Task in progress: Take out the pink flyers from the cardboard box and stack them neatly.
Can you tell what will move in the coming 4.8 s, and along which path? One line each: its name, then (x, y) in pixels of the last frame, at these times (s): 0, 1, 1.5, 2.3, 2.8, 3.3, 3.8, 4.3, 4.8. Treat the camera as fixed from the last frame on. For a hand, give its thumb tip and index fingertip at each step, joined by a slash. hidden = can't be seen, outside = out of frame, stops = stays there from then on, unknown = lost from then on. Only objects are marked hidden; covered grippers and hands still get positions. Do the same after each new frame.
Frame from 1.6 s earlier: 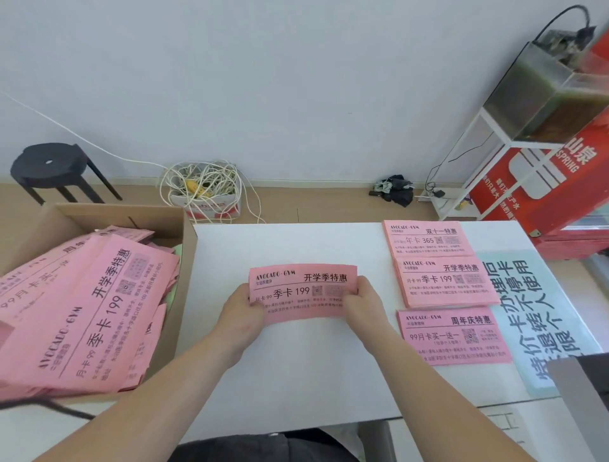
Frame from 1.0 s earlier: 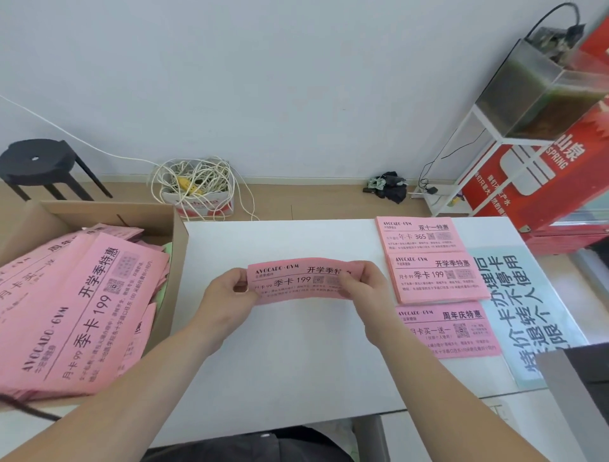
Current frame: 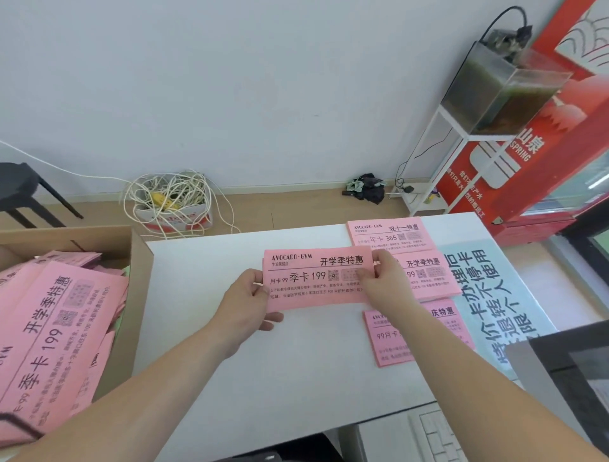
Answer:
bundle of pink 199 flyers: (319, 277) (395, 277) (402, 286) (401, 284) (394, 285) (401, 270) stops
bundle of pink 199 flyers: (50, 343) (50, 343) (50, 343) (50, 343) (50, 343) (50, 343) (50, 343) (45, 353) (39, 359)
left hand: (261, 288)/(273, 285) (360, 273)/(355, 246) (369, 274)/(353, 249) (390, 292)/(379, 279) (383, 282)/(375, 275) (336, 256)/(334, 251) (41, 254)/(49, 244) outside outside
right hand: (363, 271)/(361, 262) (440, 255)/(431, 246) (447, 265)/(454, 257) (432, 265)/(436, 255) (409, 259)/(407, 248) (355, 236)/(349, 235) (122, 240)/(107, 238) (59, 323)/(61, 297) (3, 325)/(37, 257)

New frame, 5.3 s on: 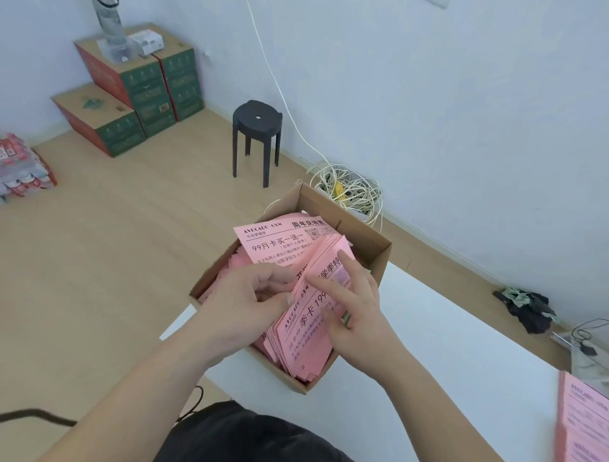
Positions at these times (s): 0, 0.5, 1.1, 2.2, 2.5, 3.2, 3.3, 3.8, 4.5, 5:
bundle of pink 199 flyers: (309, 310) (306, 310) (305, 311) (305, 310) (309, 317) (311, 311) (312, 314) (310, 311) (325, 301) (440, 336)
left hand: (291, 296)/(298, 278) (278, 295)/(290, 292) (264, 302)/(269, 316) (262, 310)/(271, 295) (282, 333)/(302, 319) (286, 335)/(303, 311) (278, 332)/(298, 316) (268, 321)/(273, 302) (299, 304)/(324, 285) (420, 324)/(441, 320)
right hand: (331, 308)/(306, 274) (329, 314)/(303, 275) (331, 319)/(298, 278) (336, 312)/(324, 311) (327, 319)/(305, 297) (326, 330)/(298, 288) (327, 327)/(305, 300) (327, 324)/(311, 304) (335, 309)/(347, 285) (503, 371)/(522, 366)

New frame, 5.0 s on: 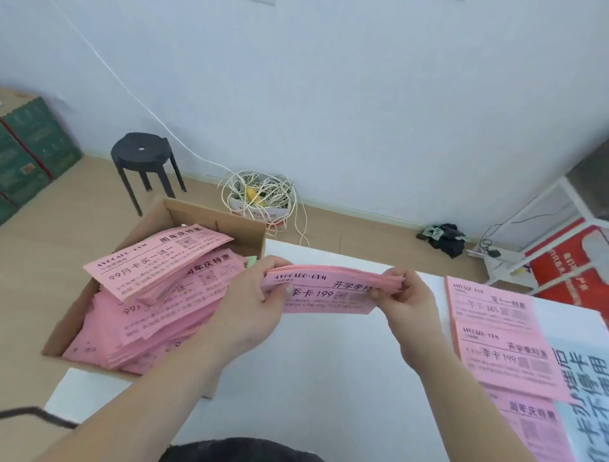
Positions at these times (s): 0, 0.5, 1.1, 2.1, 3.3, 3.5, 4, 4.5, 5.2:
bundle of pink 199 flyers: (329, 290) (352, 321) (357, 316) (358, 301) (502, 359) (503, 359) (501, 360) (479, 350) (479, 350)
left hand: (287, 285)/(298, 274) (325, 324)/(328, 316) (332, 283)/(328, 294) (320, 298)/(321, 293) (484, 359)/(473, 359) (490, 372)/(466, 342) (488, 377)/(483, 348) (475, 355)/(471, 343) (197, 263)/(202, 261)
right hand: (374, 296)/(379, 285) (389, 332)/(397, 316) (406, 298)/(403, 300) (402, 317)/(401, 308) (563, 382)/(570, 356) (561, 375)/(572, 356) (563, 384)/(550, 350) (528, 346)/(525, 329) (247, 255)/(234, 251)

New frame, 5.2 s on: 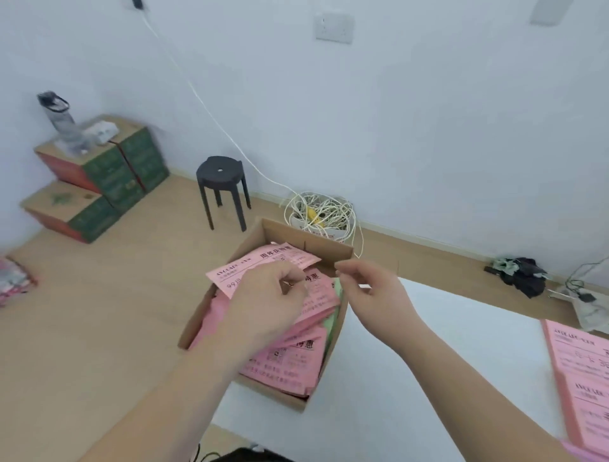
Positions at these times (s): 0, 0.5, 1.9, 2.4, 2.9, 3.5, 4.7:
bundle of pink anniversary flyers: (255, 267) (263, 273) (278, 284) (264, 294) (261, 297) (264, 297) (266, 296)
left hand: (304, 280)/(307, 279) (228, 303)/(237, 298) (218, 284)/(225, 267) (223, 302)/(213, 282) (213, 305)/(207, 292) (200, 300)/(223, 293) (223, 309)/(238, 300)
right hand: (345, 276)/(333, 271) (282, 291)/(274, 274) (310, 282)/(318, 261) (260, 306)/(264, 295) (273, 289)/(279, 313) (264, 284)/(268, 310) (263, 283)/(271, 319)

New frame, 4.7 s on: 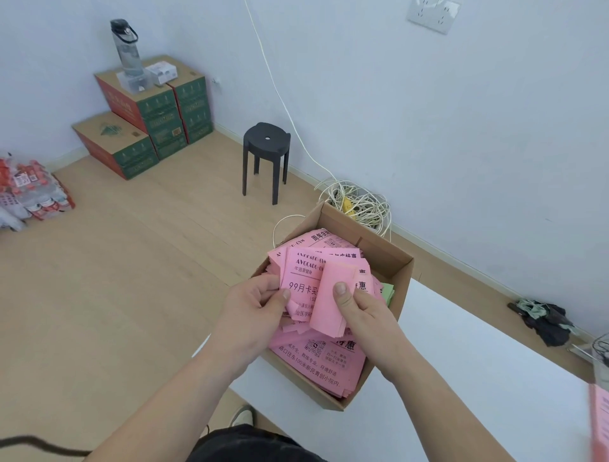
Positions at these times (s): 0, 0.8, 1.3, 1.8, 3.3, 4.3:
bundle of pink anniversary flyers: (324, 288) (318, 283) (410, 281) outside (589, 437) outside
left hand: (284, 292)/(301, 287) (299, 286)/(307, 280) (325, 260)/(341, 249) (465, 349)/(479, 339) (447, 372)/(462, 364) outside
right hand: (339, 279)/(329, 314) (334, 269)/(312, 298) (426, 297)/(430, 271) (561, 416)/(567, 398) (550, 438)/(551, 427) outside

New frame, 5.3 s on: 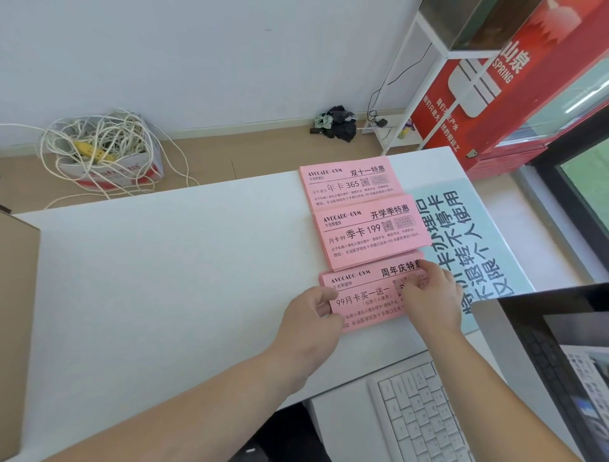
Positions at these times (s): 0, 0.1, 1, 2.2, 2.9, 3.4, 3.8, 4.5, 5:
bundle of pink anniversary flyers: (375, 292) (375, 292) (373, 294) (352, 298) stops
bundle of pink anniversary flyers: outside outside outside outside outside outside outside (1, 245) (201, 294)
left hand: (333, 317)/(337, 293) (336, 316)/(338, 291) (323, 319)/(345, 298) outside outside outside outside outside (109, 323)/(127, 301)
right hand: (415, 279)/(421, 260) (412, 278)/(421, 260) (408, 278)/(420, 255) outside outside outside outside (54, 267)/(58, 244) (241, 306)/(249, 273)

